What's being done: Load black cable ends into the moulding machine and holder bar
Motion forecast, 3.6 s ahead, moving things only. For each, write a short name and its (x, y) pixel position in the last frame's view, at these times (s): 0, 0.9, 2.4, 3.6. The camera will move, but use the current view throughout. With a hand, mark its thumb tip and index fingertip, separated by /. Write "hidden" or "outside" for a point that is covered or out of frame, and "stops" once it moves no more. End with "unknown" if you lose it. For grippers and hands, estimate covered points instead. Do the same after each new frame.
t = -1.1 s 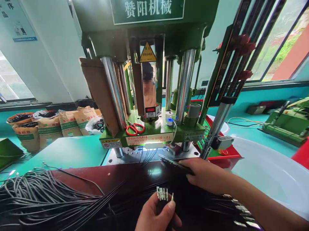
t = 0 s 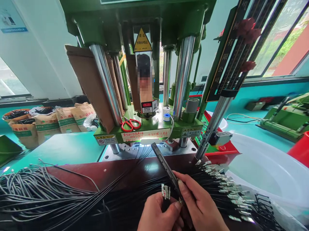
black metal holder bar: (170, 175) (172, 180) (172, 184) (173, 188)
left hand: (185, 198)/(179, 208) (187, 199)/(179, 213) (176, 196)/(171, 211) (170, 189)/(167, 199)
right hand: (180, 184)/(172, 175) (181, 183)/(172, 177) (179, 186)/(172, 180) (179, 190)/(171, 186)

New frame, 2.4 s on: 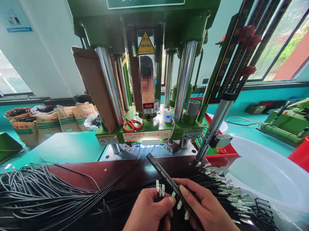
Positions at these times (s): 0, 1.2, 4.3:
black metal holder bar: (172, 185) (173, 189) (179, 183)
bunch of black cables with metal connectors: (167, 195) (168, 194) (169, 185)
left hand: (176, 196)/(171, 211) (170, 190)/(167, 199) (152, 171)/(151, 182)
right hand: (180, 186)/(172, 181) (180, 190)/(171, 187) (186, 194)/(179, 185)

